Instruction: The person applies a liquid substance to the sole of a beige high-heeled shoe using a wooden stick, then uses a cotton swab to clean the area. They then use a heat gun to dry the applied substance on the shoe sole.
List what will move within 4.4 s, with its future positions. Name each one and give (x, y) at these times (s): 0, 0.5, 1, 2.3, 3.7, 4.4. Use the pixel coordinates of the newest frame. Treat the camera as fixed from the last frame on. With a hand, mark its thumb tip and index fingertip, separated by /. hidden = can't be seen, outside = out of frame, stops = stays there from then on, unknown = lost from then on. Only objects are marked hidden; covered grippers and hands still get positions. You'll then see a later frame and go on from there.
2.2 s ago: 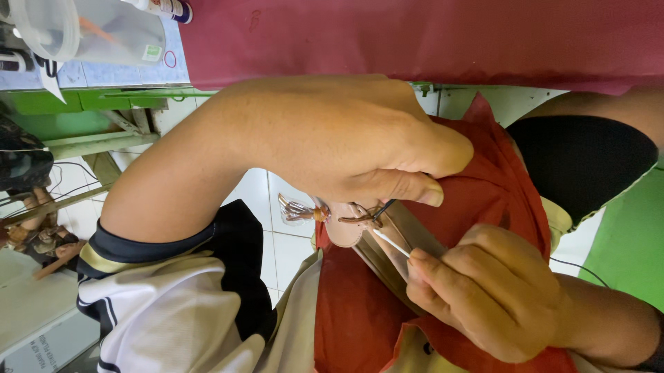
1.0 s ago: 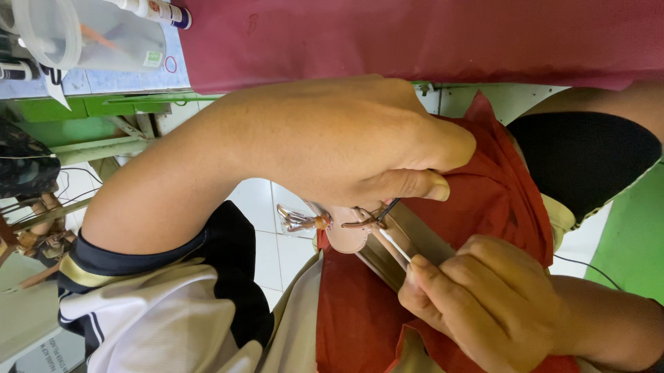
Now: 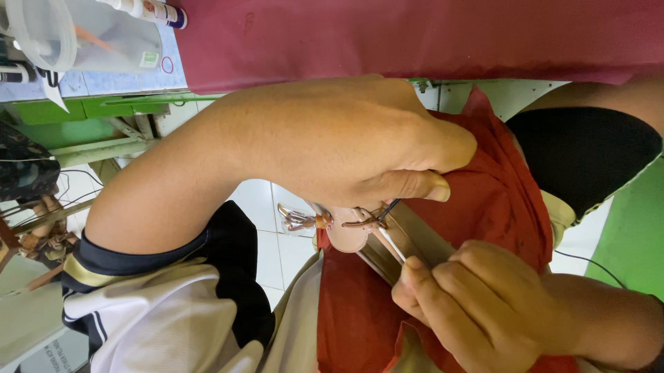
white cotton swab: (394, 247) (396, 248) (402, 254) (407, 257) (410, 248) (404, 253)
left hand: (443, 199)/(404, 175) (444, 200)/(402, 173) (443, 199)/(401, 171) (441, 206)/(403, 177) (435, 209)/(394, 177) (435, 210)/(399, 180)
right hand: (408, 278)/(417, 275) (405, 276)/(419, 276) (422, 285)/(429, 278) (438, 288)/(436, 274) (436, 271)/(441, 258) (429, 276)/(432, 261)

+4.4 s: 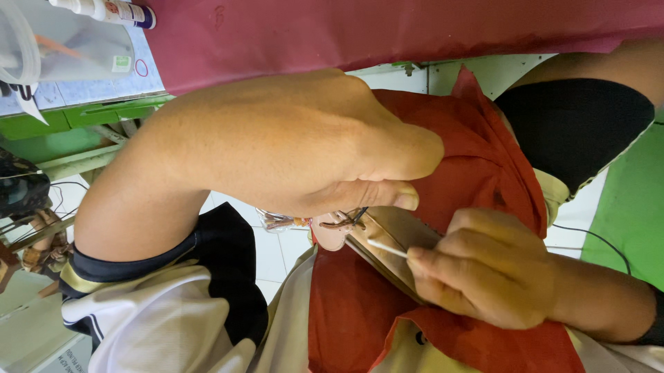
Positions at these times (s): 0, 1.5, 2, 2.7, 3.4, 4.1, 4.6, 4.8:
white cotton swab: (389, 249) (391, 240) (388, 246) (386, 247) (381, 250) (371, 244) (380, 246) (424, 244)
thin metal awl: (360, 214) (358, 216) (358, 215) (360, 217) (363, 217) (369, 208) (370, 204) (383, 192)
left hand: (412, 207)/(371, 178) (415, 208)/(371, 178) (415, 211)/(371, 177) (412, 207)/(368, 179) (420, 208)/(376, 180) (427, 202)/(377, 171) (432, 189)/(380, 160) (448, 173)/(384, 155)
right hand: (416, 270)/(418, 256) (424, 258)/(426, 244) (420, 270)/(425, 254) (416, 274)/(425, 257) (399, 278)/(412, 270) (394, 282)/(391, 270) (401, 281)/(408, 266) (447, 284)/(461, 269)

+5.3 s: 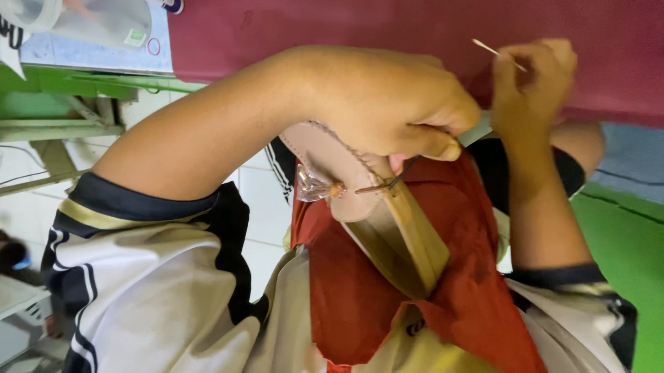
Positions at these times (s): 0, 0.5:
beige leather loafer with tassel: (378, 207) (374, 189)
white cotton swab: (499, 55) outside
thin metal awl: (403, 173) (384, 154)
left hand: (455, 159)/(418, 145) (424, 143)/(383, 130)
right hand: (508, 58)/(505, 64) (523, 15)/outside

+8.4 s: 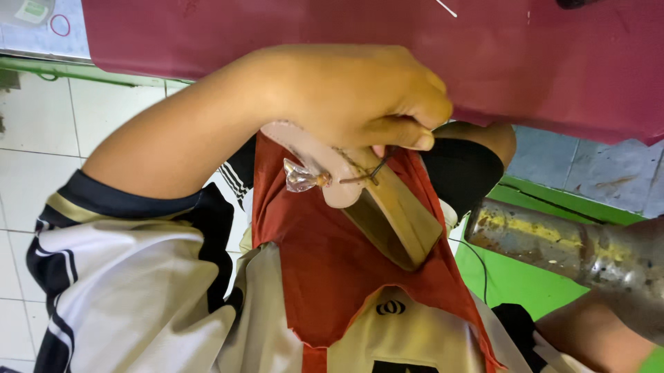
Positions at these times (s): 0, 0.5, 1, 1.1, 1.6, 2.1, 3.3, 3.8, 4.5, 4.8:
beige leather loafer with tassel: (373, 197) (367, 211) (358, 200) (354, 192) (370, 168) (349, 169) (426, 144) (433, 161) stops
thin metal awl: (383, 163) (382, 182) (361, 167) (354, 159) (336, 128) (311, 130) hidden (396, 198) stops
metal heat gun with black handle: hidden hidden (618, 255) (634, 229) (643, 96) (637, 56) (594, 103) stops
left hand: (431, 149)/(388, 135) (428, 169)/(388, 154) (406, 150)/(358, 140) (394, 135)/(358, 133) (348, 98)/(322, 119) (319, 98)/(304, 117) (365, 173)/(369, 181) (381, 224)/(367, 216) (374, 196)/(380, 203) (378, 199)/(384, 203)

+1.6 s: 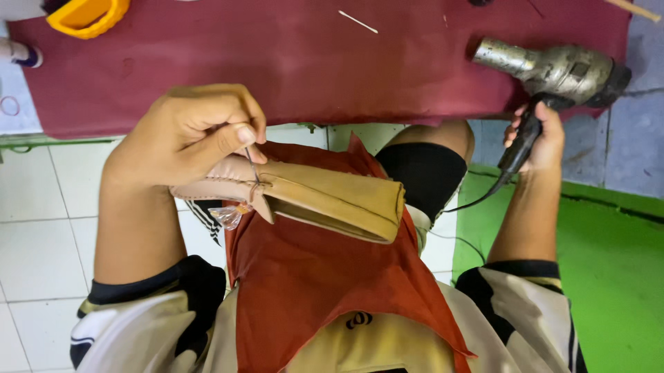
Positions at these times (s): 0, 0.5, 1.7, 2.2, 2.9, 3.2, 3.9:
beige leather loafer with tassel: (293, 195) (270, 199) (362, 157) (373, 172) (383, 169) stops
thin metal awl: (251, 164) (227, 170) hidden (339, 214) (340, 211) (342, 209) (353, 211)
metal heat gun with black handle: (565, 75) (556, 38) (507, 93) (507, 93) (507, 93) (507, 93) (553, 78)
left hand: (254, 136)/(239, 157) (224, 141)/(222, 158) (300, 197)/(308, 203) (328, 242)/(316, 237) (322, 215)/(331, 220) (325, 217)/(333, 220) (332, 218)/(336, 226)
right hand: (542, 108)/(518, 115) (543, 61)/(545, 82) (425, 118)/(405, 68) (427, 129)/(399, 83) (438, 136)/(420, 90) (432, 142)/(413, 95) (520, 98)/(540, 108)

